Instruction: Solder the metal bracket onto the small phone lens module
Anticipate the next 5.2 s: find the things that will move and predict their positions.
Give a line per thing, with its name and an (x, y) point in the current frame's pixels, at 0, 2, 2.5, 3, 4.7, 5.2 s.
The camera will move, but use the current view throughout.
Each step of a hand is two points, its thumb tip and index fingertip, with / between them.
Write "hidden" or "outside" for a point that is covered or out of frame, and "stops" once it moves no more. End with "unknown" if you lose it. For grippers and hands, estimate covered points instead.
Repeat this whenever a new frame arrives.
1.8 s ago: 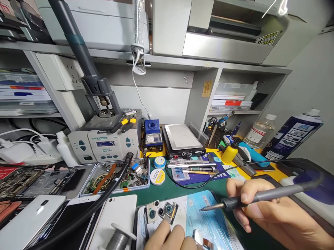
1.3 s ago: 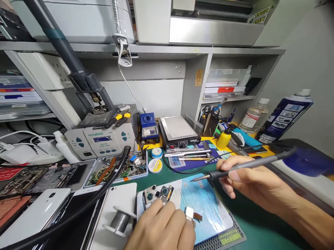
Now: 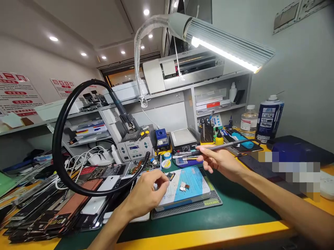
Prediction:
gray soldering iron: (214, 149) (203, 161) (209, 168) stops
right hand: (199, 149)/(195, 149) (194, 163)/(194, 164) (202, 170)/(204, 174) (201, 171)/(202, 175) stops

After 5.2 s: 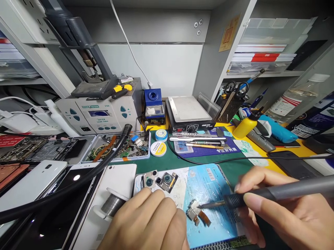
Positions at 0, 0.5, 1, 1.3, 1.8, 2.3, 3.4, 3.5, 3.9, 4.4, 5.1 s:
left hand: (171, 217)/(180, 223) (173, 215)/(179, 223) (172, 216)/(177, 229) (174, 216)/(178, 228) (173, 215)/(178, 229) (174, 216)/(178, 230) (174, 215)/(179, 225) (174, 214)/(179, 226) (175, 215)/(178, 231) (174, 214)/(180, 226) (174, 216)/(180, 228)

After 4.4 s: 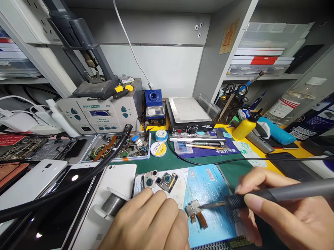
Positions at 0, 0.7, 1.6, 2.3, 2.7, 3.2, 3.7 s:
gray soldering iron: (264, 196) (264, 195) (263, 197) (263, 196) (264, 196) (266, 191) (264, 175)
left hand: (174, 214)/(180, 226) (174, 216)/(180, 228) (174, 216)/(179, 230) (173, 215)/(178, 230) (172, 215)/(177, 231) (173, 214)/(179, 226) (162, 208)/(172, 223)
right hand: (240, 191)/(237, 198) (242, 192)/(238, 199) (243, 195)/(239, 202) (242, 195)/(239, 201) (241, 191)/(237, 199) (245, 191)/(239, 195) (244, 173)/(242, 183)

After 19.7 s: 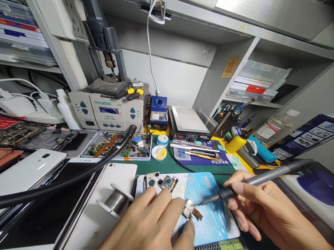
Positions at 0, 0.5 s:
gray soldering iron: (250, 183) (253, 217)
left hand: (178, 214)/(190, 215) (177, 220)/(187, 224)
right hand: (233, 183)/(232, 193) (238, 214)/(238, 215)

